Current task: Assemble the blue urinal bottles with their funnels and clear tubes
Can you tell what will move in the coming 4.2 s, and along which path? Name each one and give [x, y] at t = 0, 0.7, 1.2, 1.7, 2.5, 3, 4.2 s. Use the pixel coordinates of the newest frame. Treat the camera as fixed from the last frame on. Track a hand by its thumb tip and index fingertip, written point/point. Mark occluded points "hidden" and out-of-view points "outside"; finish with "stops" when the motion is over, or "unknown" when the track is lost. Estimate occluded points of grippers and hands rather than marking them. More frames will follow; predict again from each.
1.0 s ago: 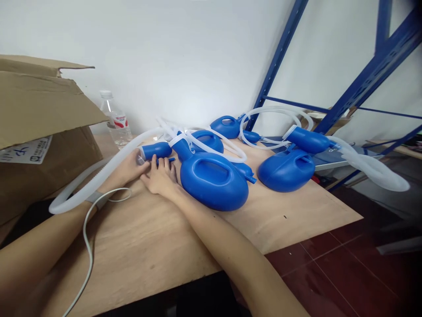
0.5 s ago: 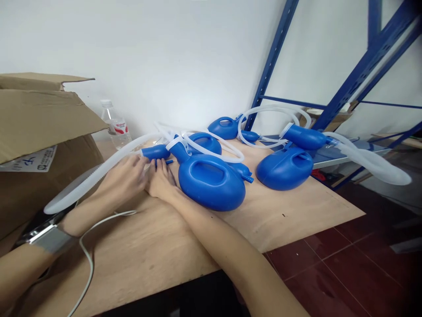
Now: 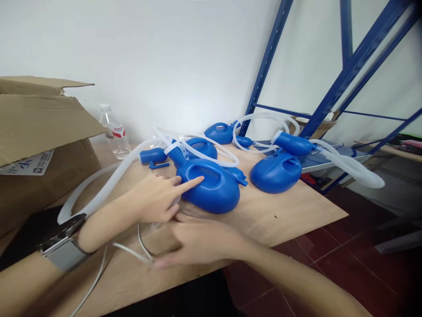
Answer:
blue funnel with handle: [237, 176] [233, 173] [205, 185] [175, 188] [171, 196] [171, 198] [161, 188]
clear cap with strap: [173, 207] [179, 205] [183, 204] [141, 196] [148, 193] [144, 196] [140, 190]
left hand: [173, 199]/[200, 177] [172, 191]/[188, 169] [192, 186]/[198, 163] [152, 176]/[155, 189] [153, 184]/[154, 176] [152, 192]/[157, 179] [141, 186]/[148, 181]

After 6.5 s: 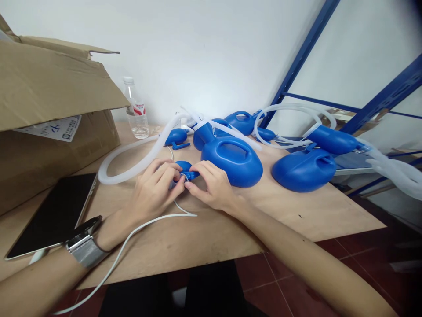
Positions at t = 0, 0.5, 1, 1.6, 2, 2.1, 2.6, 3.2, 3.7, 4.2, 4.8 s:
blue urinal bottle: [232, 160] [232, 160] [232, 160] [232, 160] [232, 160] [232, 160] [232, 160] [232, 160] [201, 153] [187, 150] [187, 150]
blue funnel with handle: [184, 170] [186, 170] [184, 170] [184, 170] [184, 169] [184, 169] [184, 176] [190, 172] [195, 177] [193, 174] [193, 173]
clear cap with strap: [183, 177] [185, 179] [185, 178] [185, 177] [186, 177] [186, 177] [174, 183] [172, 177] [170, 184] [163, 180] [164, 180]
clear corrugated tube: [233, 132] [233, 132] [233, 132] [233, 132] [233, 132] [233, 132] [233, 132] [234, 130] [223, 144] [227, 159] [231, 164]
left hand: [181, 177]/[179, 182] [184, 179]/[186, 175] [184, 178]/[186, 176] [184, 176]/[185, 178] [184, 177]/[187, 176] [183, 178]/[188, 176] [189, 183]/[189, 163] [191, 179]/[185, 164] [191, 186]/[186, 164] [188, 183]/[181, 160] [190, 185]/[182, 161]
right hand: [183, 181]/[186, 175] [189, 177]/[190, 179] [190, 181]/[188, 178] [191, 180]/[186, 178] [191, 180]/[186, 178] [192, 179]/[186, 179] [189, 171]/[186, 168] [256, 139]/[256, 142] [228, 149]/[226, 145] [247, 138]/[248, 132] [244, 147]/[250, 141]

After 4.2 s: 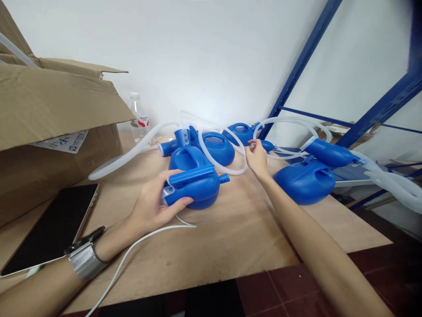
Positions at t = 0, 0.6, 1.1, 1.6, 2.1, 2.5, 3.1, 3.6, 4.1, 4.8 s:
blue funnel with handle: [194, 187] [195, 187] [200, 194] [200, 192] [181, 173] [183, 176] stops
clear cap with strap: [166, 193] [166, 193] [172, 202] [174, 197] [152, 183] [153, 185] [153, 188] [156, 190] [157, 192] [155, 188]
clear corrugated tube: [228, 170] [231, 174] [230, 177] [225, 148] [221, 144] [226, 143] [226, 149] [225, 162] [223, 148] [224, 129]
left hand: [190, 196]/[183, 173] [191, 198]/[185, 174] [196, 210]/[190, 183] [196, 205]/[191, 180] [180, 180]/[168, 170] [181, 182]/[171, 173] [184, 187]/[169, 179] [183, 187]/[168, 183] [183, 188]/[172, 176] [182, 183]/[171, 175]
right hand: [247, 150]/[247, 143] [244, 158]/[250, 152] [241, 163]/[245, 157] [240, 162]/[231, 163] [227, 161]/[225, 162] [234, 159]/[233, 160] [224, 163]/[226, 162] [216, 170]/[219, 167] [217, 168]/[222, 165] [249, 144]/[246, 145]

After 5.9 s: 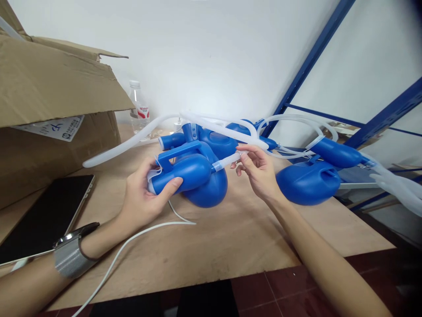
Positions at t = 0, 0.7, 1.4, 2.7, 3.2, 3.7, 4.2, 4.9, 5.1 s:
clear cap with strap: [151, 181] [152, 182] [150, 179] [152, 181] [155, 185] [159, 190] [154, 184] stops
clear corrugated tube: [228, 132] [227, 131] [226, 127] [227, 134] [224, 138] [206, 147] [220, 143] [215, 153] [217, 153]
left hand: [181, 177]/[170, 168] [181, 179]/[170, 170] [178, 175]/[167, 169] [181, 178]/[170, 168] [184, 183]/[168, 175] [189, 190]/[178, 169] [183, 180]/[169, 172] [186, 186]/[169, 174] [185, 184]/[169, 171]
right hand: [239, 153]/[234, 150] [227, 160]/[228, 135] [223, 170]/[224, 155] [221, 170]/[229, 168] [217, 174]/[231, 168] [216, 173]/[238, 175] [230, 156]/[227, 156] [218, 168]/[221, 161] [222, 165]/[223, 161]

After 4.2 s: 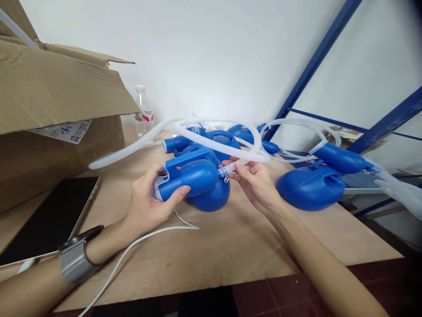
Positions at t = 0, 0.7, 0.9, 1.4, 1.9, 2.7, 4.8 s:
blue urinal bottle: [211, 194] [211, 194] [211, 194] [211, 194] [216, 191] [253, 175] [258, 151]
blue funnel with handle: [191, 178] [190, 181] [190, 179] [214, 177] [207, 176] [229, 159] hidden
clear cap with strap: [159, 188] [160, 190] [157, 189] [187, 192] [181, 188] [202, 164] hidden
clear corrugated tube: [224, 148] [219, 158] [222, 158] [228, 145] [224, 143] [267, 128] [304, 131]
left hand: [188, 183]/[173, 175] [190, 189]/[174, 177] [189, 188]/[174, 175] [194, 202]/[177, 158] [197, 197]/[200, 174] [201, 223]/[201, 176] [161, 158]/[158, 138]
right hand: [234, 160]/[230, 160] [222, 172]/[224, 165] [226, 169]/[227, 165] [243, 154]/[244, 156] [237, 158]/[232, 162] [268, 144]/[269, 144] unknown

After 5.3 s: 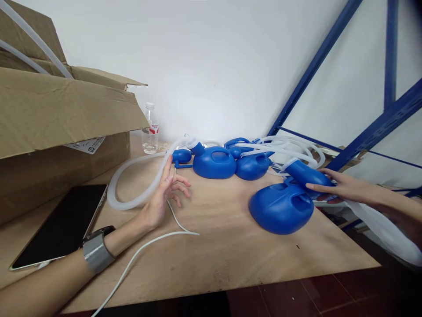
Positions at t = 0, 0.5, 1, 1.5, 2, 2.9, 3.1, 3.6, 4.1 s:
blue urinal bottle: [282, 208] [219, 215] [205, 193] [213, 204] [203, 196] [208, 181] stops
blue funnel with handle: [309, 177] [240, 167] [225, 154] [217, 152] [213, 168] [215, 207] [216, 203] [239, 173] [252, 169]
clear cap with strap: [289, 164] [223, 155] [210, 143] [202, 142] [194, 160] [198, 211] [198, 205] [202, 202] [210, 235]
clear corrugated tube: [382, 227] [293, 167] [275, 180] [284, 186] [272, 180] [279, 183] [279, 182] [288, 181] [295, 177]
left hand: [174, 171]/[173, 155] [204, 229]/[203, 179] [200, 210]/[199, 172] [203, 219]/[206, 181] [196, 198]/[196, 170] [206, 221]/[206, 193] [205, 216]/[200, 188] [198, 210]/[192, 214] [201, 232]/[203, 230]
right hand: [304, 183]/[311, 174] [239, 183]/[241, 158] [225, 163]/[234, 145] [215, 162]/[224, 144] [220, 187]/[223, 155] [215, 219]/[212, 189] [216, 216]/[214, 185] [231, 188]/[243, 161] [244, 183]/[257, 159]

